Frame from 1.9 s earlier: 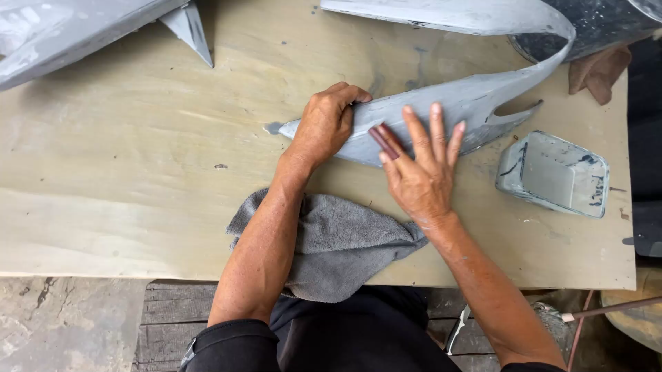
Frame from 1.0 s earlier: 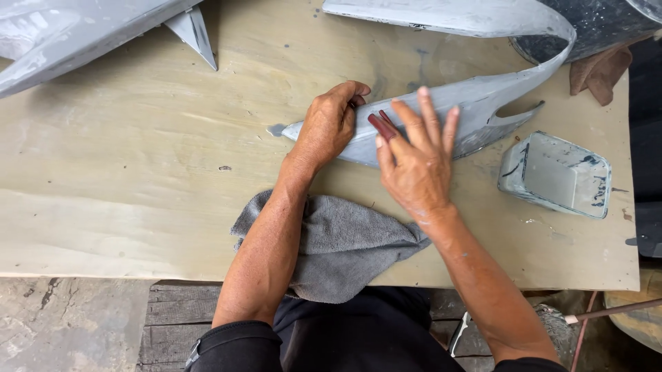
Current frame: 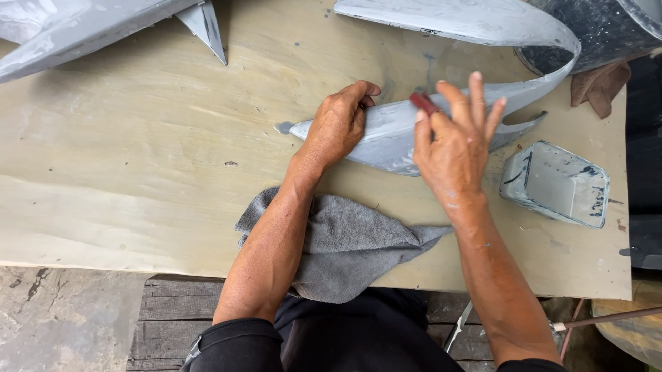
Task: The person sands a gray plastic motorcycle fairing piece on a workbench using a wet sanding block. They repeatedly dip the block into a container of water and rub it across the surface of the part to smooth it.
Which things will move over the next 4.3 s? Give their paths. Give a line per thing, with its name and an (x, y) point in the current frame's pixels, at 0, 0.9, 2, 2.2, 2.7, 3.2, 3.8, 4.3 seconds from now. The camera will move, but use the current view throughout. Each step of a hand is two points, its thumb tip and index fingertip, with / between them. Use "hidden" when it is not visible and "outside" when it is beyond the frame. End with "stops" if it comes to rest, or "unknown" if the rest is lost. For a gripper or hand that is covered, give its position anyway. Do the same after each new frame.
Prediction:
folded dark red sandpaper: (424, 103) (427, 97) (384, 111) (419, 104) (413, 107) (395, 115) (383, 127) (389, 133)
left hand: (357, 108)/(378, 94) (357, 111)/(377, 90) (354, 108)/(374, 79) (354, 107)/(373, 79) (355, 108)/(375, 79) (354, 107)/(373, 81) (351, 101)/(364, 72) (351, 102)/(367, 77)
right hand: (424, 112)/(424, 115) (426, 105)/(431, 125) (386, 122)/(387, 124) (418, 115)/(421, 116) (410, 119)/(411, 113) (394, 126)/(395, 118) (380, 141)/(382, 133) (386, 144)/(386, 131)

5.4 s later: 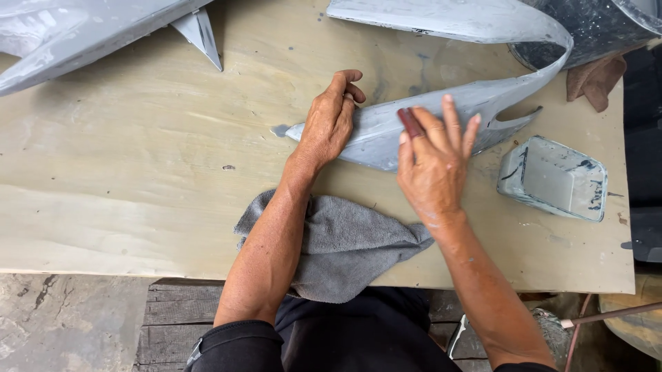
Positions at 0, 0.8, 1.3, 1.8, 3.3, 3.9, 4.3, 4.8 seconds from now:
folded dark red sandpaper: (410, 122) (400, 123) (412, 110) (412, 104) (371, 110) (452, 84) (468, 79) (401, 95)
left hand: (345, 100)/(361, 78) (343, 99)/(359, 78) (343, 98)/(359, 78) (341, 100)/(357, 77) (346, 102)/(362, 78) (376, 117)/(386, 106) (378, 116)/(380, 109) (353, 115)/(368, 111)
right hand: (406, 134)/(406, 118) (397, 134)/(398, 120) (410, 122)/(410, 114) (410, 115)/(411, 110) (372, 121)/(372, 114) (455, 92)/(458, 106) (472, 85)/(475, 97) (403, 107)/(405, 109)

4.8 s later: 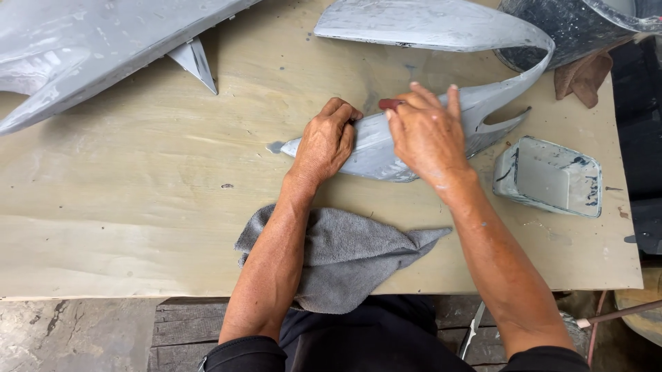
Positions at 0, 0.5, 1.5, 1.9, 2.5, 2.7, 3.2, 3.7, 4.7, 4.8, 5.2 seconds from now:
folded dark red sandpaper: (391, 104) (385, 112) (404, 117) (410, 120) (449, 113) (403, 132) (436, 113) (452, 108) (457, 97) (460, 96) (463, 89)
left hand: (345, 126)/(359, 121) (337, 122)/(353, 104) (337, 121)/(355, 102) (335, 121)/(353, 102) (345, 115)/(358, 99) (369, 115)/(372, 106) (366, 114)/(382, 110) (397, 98)/(399, 99) (415, 117)/(411, 98) stops
right hand: (393, 115)/(396, 117) (387, 124)/(386, 120) (401, 128)/(402, 122) (407, 130)/(407, 123) (443, 125)/(441, 119) (398, 142)/(395, 131) (432, 122)/(432, 113) (446, 120)/(448, 110) (455, 109)/(452, 97) (461, 106)/(454, 105) (466, 99)/(459, 101)

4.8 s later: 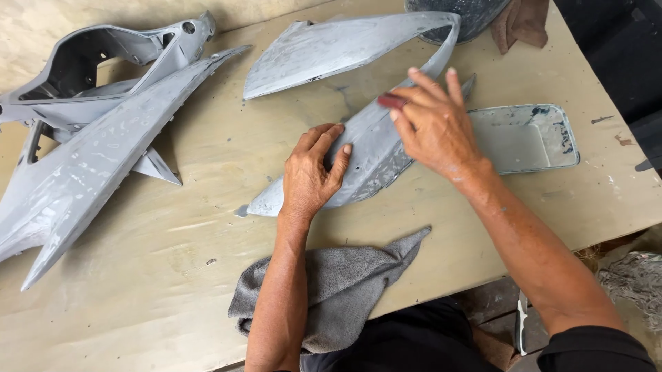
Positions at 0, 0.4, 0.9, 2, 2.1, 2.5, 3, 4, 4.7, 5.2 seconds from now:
folded dark red sandpaper: (392, 101) (395, 91) (387, 95) (355, 153) (369, 137) (374, 136) (377, 149) (380, 157) (372, 164) (375, 162)
left hand: (347, 146)/(339, 129) (347, 146)/(339, 129) (348, 147)/(339, 129) (314, 143)/(330, 125) (314, 142)/(330, 124) (314, 143)/(332, 127) (318, 144)/(335, 130) (352, 152)/(344, 123) stops
right hand: (396, 111)/(392, 111) (400, 100)/(398, 103) (394, 104)/(390, 102) (358, 161)/(354, 144) (366, 150)/(364, 130) (372, 149)/(368, 127) (375, 159)/(371, 139) (380, 167)/(378, 146) (372, 175)/(370, 156) (373, 173)/(372, 152)

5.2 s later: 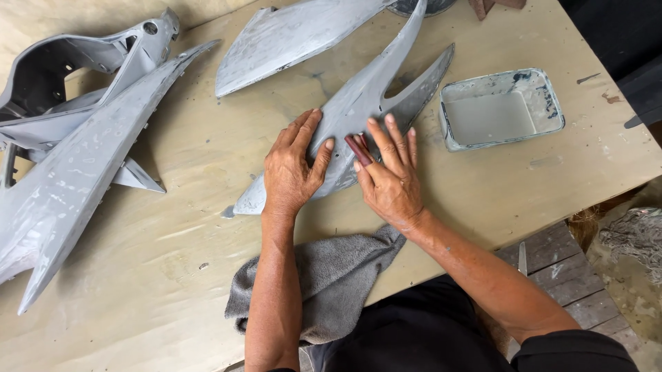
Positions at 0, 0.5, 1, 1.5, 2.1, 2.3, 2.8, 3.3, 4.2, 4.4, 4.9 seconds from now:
folded dark red sandpaper: (359, 150) (363, 133) (368, 115) (365, 112) (358, 142) (372, 119) (378, 119) (365, 140) (365, 143) (377, 110) (382, 109)
right hand: (358, 161)/(355, 140) (366, 142)/(361, 123) (368, 127)/(363, 105) (362, 124)/(359, 100) (358, 155)/(353, 135) (373, 129)/(370, 116) (377, 132)/(374, 112) (364, 152)/(360, 139) (365, 155)/(362, 135) (374, 122)/(371, 101) (376, 124)/(373, 110)

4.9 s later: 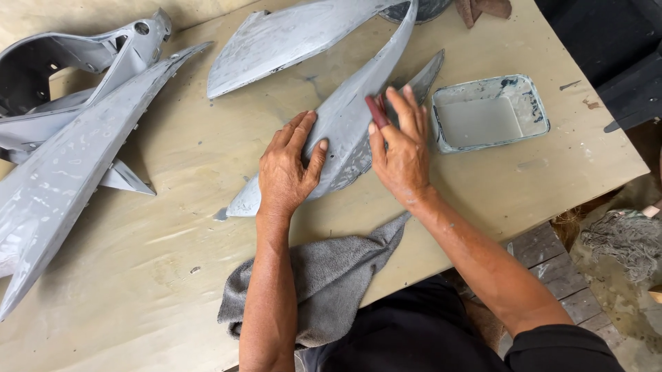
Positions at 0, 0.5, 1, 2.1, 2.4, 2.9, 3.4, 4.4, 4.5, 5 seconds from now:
folded dark red sandpaper: (378, 112) (380, 121) (367, 130) (353, 141) (359, 126) (349, 139) (355, 120) (345, 139) (348, 135) (359, 112)
right hand: (372, 126)/(369, 112) (375, 136)/(373, 117) (368, 141)/(366, 127) (355, 152)/(349, 131) (356, 138)/(352, 122) (351, 148)/(345, 127) (355, 129)/(349, 110) (345, 151)/(339, 129) (352, 142)/(344, 121) (357, 124)/(353, 98)

